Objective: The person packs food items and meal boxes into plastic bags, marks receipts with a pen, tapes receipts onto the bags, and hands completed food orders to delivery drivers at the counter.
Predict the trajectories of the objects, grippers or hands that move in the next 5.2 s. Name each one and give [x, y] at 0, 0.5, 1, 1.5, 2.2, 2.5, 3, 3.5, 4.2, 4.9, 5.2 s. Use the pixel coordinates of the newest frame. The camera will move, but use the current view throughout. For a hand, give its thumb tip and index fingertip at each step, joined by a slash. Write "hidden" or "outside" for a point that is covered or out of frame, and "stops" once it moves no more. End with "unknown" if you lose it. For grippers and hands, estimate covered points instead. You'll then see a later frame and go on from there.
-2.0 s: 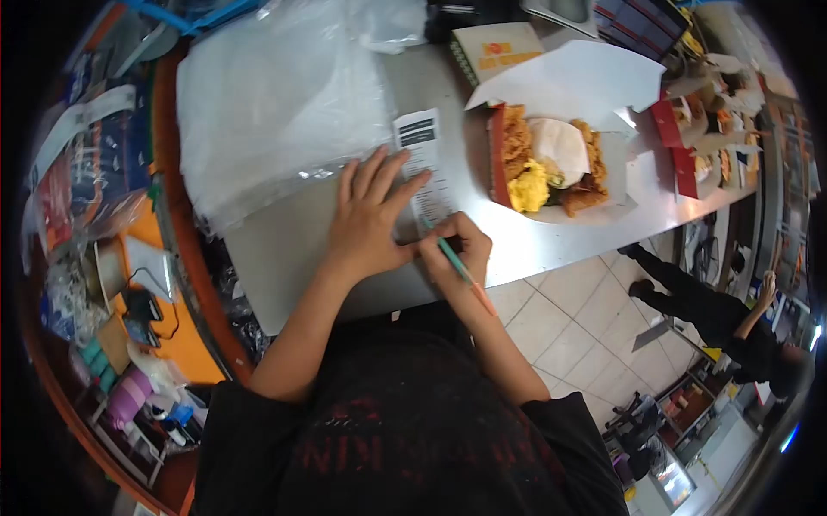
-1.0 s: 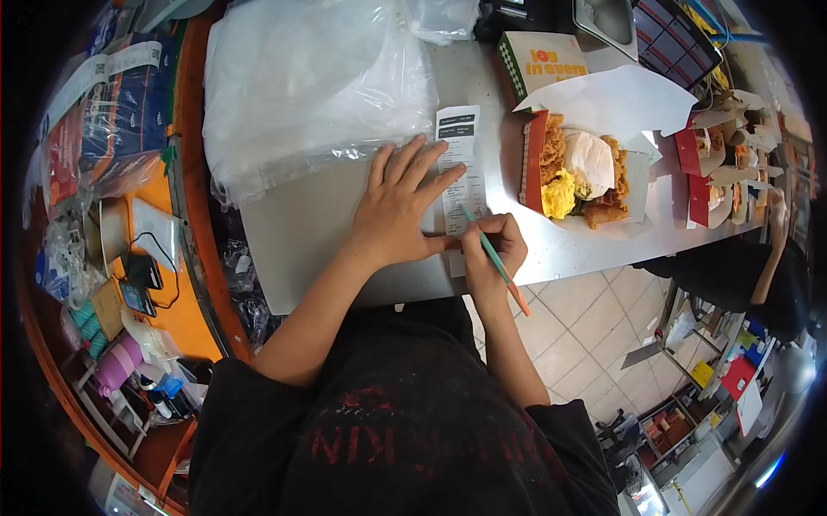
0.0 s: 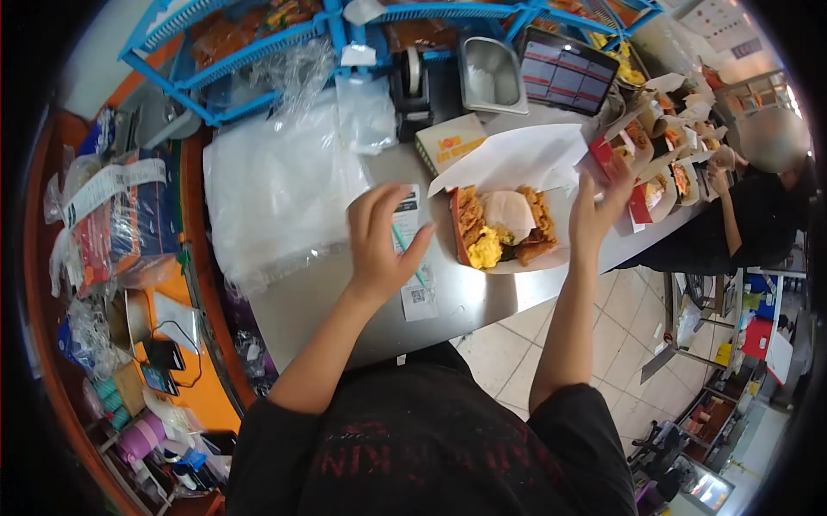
large rectangular meal box: [505, 227] [503, 226] [492, 229] [489, 225] [479, 229] [479, 228] [489, 231] [501, 232] [499, 241] [498, 247] [494, 255]
left hand: [425, 226]/[405, 189] [559, 250]/[570, 226] [549, 216]/[551, 215] [555, 203]/[560, 205] [546, 266]/[549, 231] [544, 262]/[549, 212] [552, 190]/[538, 119] [486, 256]/[513, 239] [466, 184]/[471, 184] [440, 202]/[426, 187] [447, 209]/[428, 199]
right hand: [586, 174]/[616, 157] [567, 246]/[560, 240] [566, 225]/[559, 221] [554, 209]/[551, 215] [546, 185]/[544, 191] [549, 214]/[546, 216] [545, 215]/[545, 221] [602, 232]/[609, 197] [565, 185]/[561, 180] [563, 197]/[558, 192] [568, 214]/[563, 209]

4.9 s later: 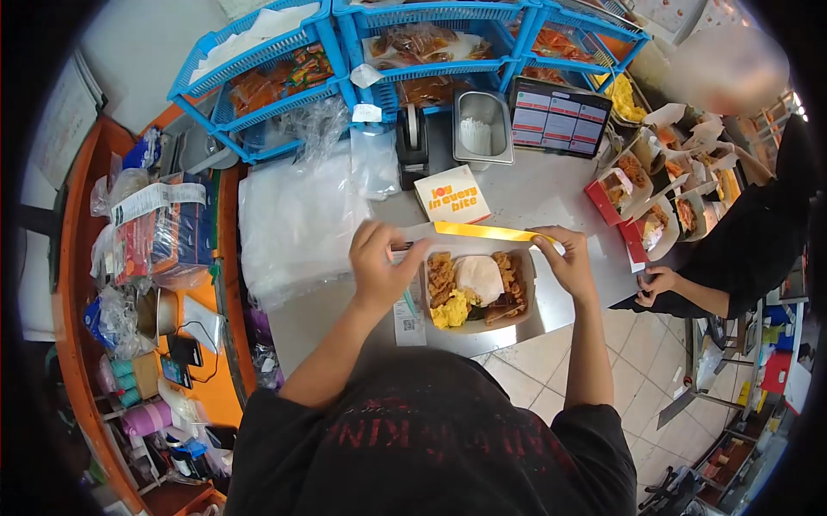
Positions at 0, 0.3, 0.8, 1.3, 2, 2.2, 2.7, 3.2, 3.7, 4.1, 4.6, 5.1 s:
large rectangular meal box: [477, 284] [475, 291] [475, 310] [476, 320] [476, 323] [478, 327] [479, 330] [482, 330] [479, 319] [477, 315] [467, 288] [461, 284]
left hand: [415, 242]/[405, 229] [429, 249]/[415, 240] [438, 268]/[433, 271] [435, 302]/[421, 303] [439, 296]/[432, 297] [437, 316]/[423, 314] [409, 331]/[430, 313] [441, 329]/[421, 316] [440, 324]/[439, 294] [440, 347]/[450, 331] [469, 323]/[469, 321] [470, 326]/[473, 321]
right hand: [534, 238]/[530, 233] [536, 253]/[534, 249] [546, 276]/[541, 277] [535, 322]/[531, 312] [536, 315]/[532, 307] [536, 327]/[535, 316] [517, 367]/[513, 352] [521, 335]/[541, 323] [523, 344]/[540, 314] [511, 357]/[520, 328] [502, 325]/[507, 300] [428, 173]/[441, 160]

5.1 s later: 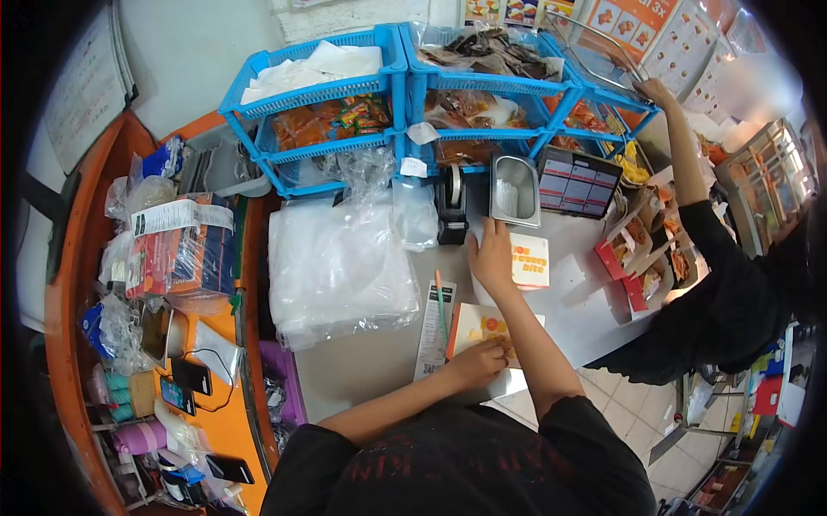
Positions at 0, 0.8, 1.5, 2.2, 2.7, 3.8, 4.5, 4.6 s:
small square food box: [526, 261] [526, 261] [526, 261] [512, 324] [522, 323] stops
clear plastic bag: hidden hidden hidden [336, 272] [331, 269] [372, 302] [413, 378] [417, 376]
left hand: [499, 369]/[502, 365] [503, 358]/[505, 353] [500, 358]/[501, 349] [349, 305]/[343, 295] [316, 306]/[318, 303] [342, 329]/[349, 325] [410, 377]/[390, 372] [409, 368]/[379, 373]
right hand: [472, 232]/[483, 221] [547, 316]/[550, 304] [509, 365]/[506, 345] [510, 362]/[508, 295] [335, 289]/[349, 273] [395, 377]/[373, 308] [387, 347]/[397, 370] [388, 333]/[397, 367]

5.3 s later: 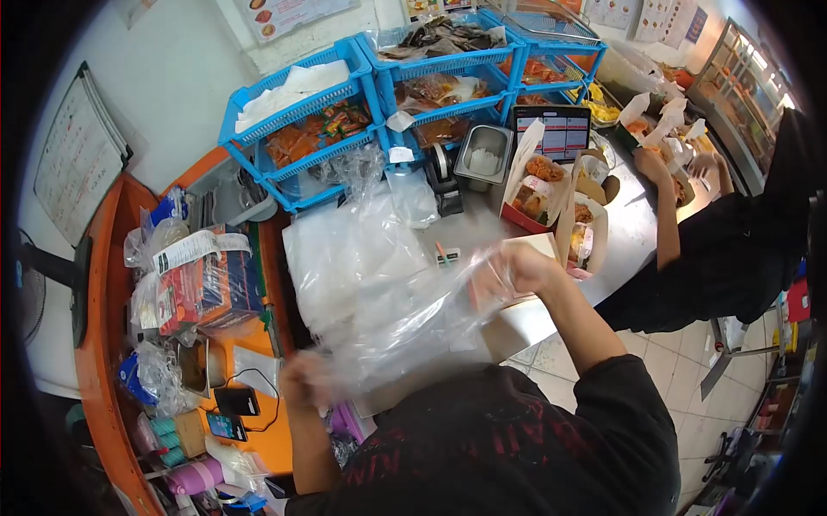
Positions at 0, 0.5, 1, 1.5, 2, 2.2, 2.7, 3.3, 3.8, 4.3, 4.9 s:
large rectangular meal box: [512, 286] [512, 286] [512, 286] [512, 286] [512, 286] [512, 286] [512, 286] [512, 286] [474, 257] [397, 356] [388, 351]
small square food box: [536, 255] [536, 255] [536, 255] [536, 255] [536, 255] [536, 255] [536, 255] [536, 255] [515, 260] [411, 347] [400, 341]
clear plastic bag: [403, 322] [407, 316] [399, 360] [399, 356] [410, 341] [405, 342] [405, 342] [405, 342] [405, 342] [405, 342] [385, 351]
left hand: [315, 370]/[334, 355] [390, 326]/[382, 318] [342, 350]/[321, 329] [385, 390]/[372, 339] [424, 195]/[419, 192] [417, 202]/[415, 201] [355, 202]/[361, 203] [464, 285]/[454, 296] [492, 266]/[442, 250] [383, 356]/[358, 346] [359, 395]/[352, 391]
right hand: [495, 238]/[469, 251] [415, 226]/[430, 228] [437, 358]/[430, 345] [414, 356]/[411, 346] [410, 354]/[412, 341] [423, 280]/[415, 279] [410, 228]/[408, 209] [572, 269]/[583, 300] [538, 272]/[529, 266] [429, 356]/[446, 330] [396, 372]/[384, 350]

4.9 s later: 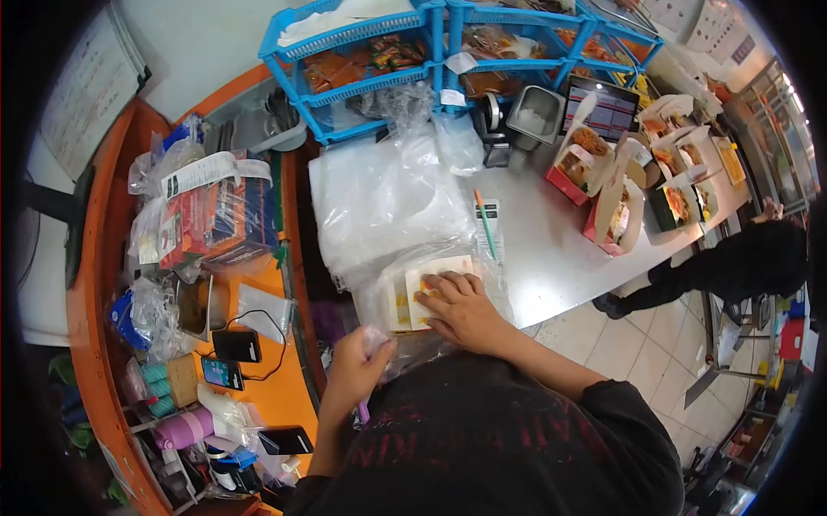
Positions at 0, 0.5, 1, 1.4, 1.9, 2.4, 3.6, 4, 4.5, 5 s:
large rectangular meal box: [421, 299] [438, 296] [427, 299] [427, 299] [427, 299] [427, 299] [443, 318] [422, 289] [428, 226] [439, 296]
small square food box: [439, 289] [450, 290] [439, 296] [439, 296] [439, 296] [439, 296] hidden [412, 289] [412, 250] [446, 291]
clear plastic bag: [416, 299] [452, 298] [432, 287] [417, 298] [421, 296] [411, 306] [413, 293] [401, 293] [396, 254] [423, 299]
left hand: [390, 345]/[381, 341] [477, 303]/[451, 291] [351, 307]/[341, 310] [305, 286]/[301, 275] [326, 290]/[313, 283] [315, 325]/[313, 328] [447, 327]/[447, 320] [437, 286]/[433, 282] [369, 151]/[378, 168] [437, 302]/[434, 293]
right hand: [433, 323]/[423, 296] [535, 284]/[532, 268] [618, 114]/[630, 89] [600, 122]/[602, 74] [597, 122]/[608, 74] [475, 346]/[468, 325] [330, 273]/[339, 266] [491, 202]/[498, 180] [432, 283]/[429, 225] [523, 112]/[525, 113]

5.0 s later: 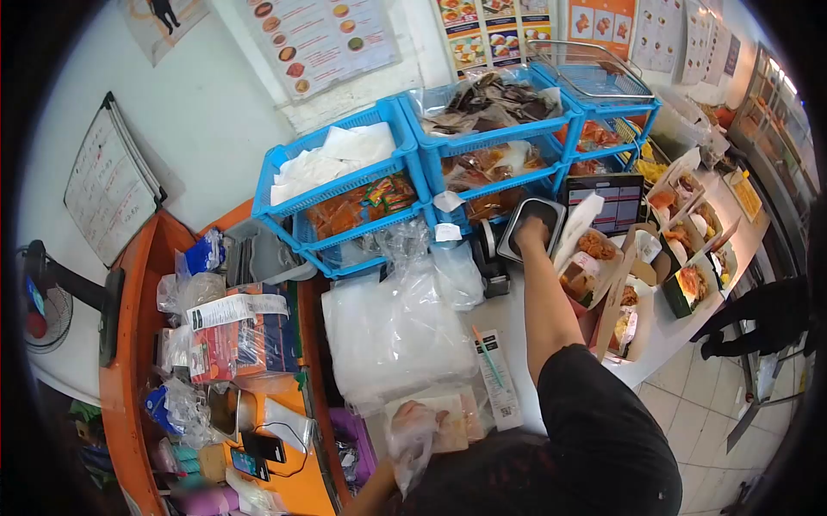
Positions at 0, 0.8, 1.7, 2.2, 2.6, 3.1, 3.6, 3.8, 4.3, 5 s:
clear plastic bag: [426, 428] [427, 440] [409, 429] [430, 426] [444, 427] [448, 433] [415, 428] [413, 430] [416, 433] [425, 442]
right hand: [523, 228]/[526, 227] [470, 320]/[468, 320] [448, 446]/[438, 433] [445, 444]/[436, 436] [447, 442]/[442, 436] [445, 445]/[439, 437] [445, 449]/[441, 443] [444, 445]/[441, 440] [442, 437]/[444, 438] [443, 434]/[450, 430]

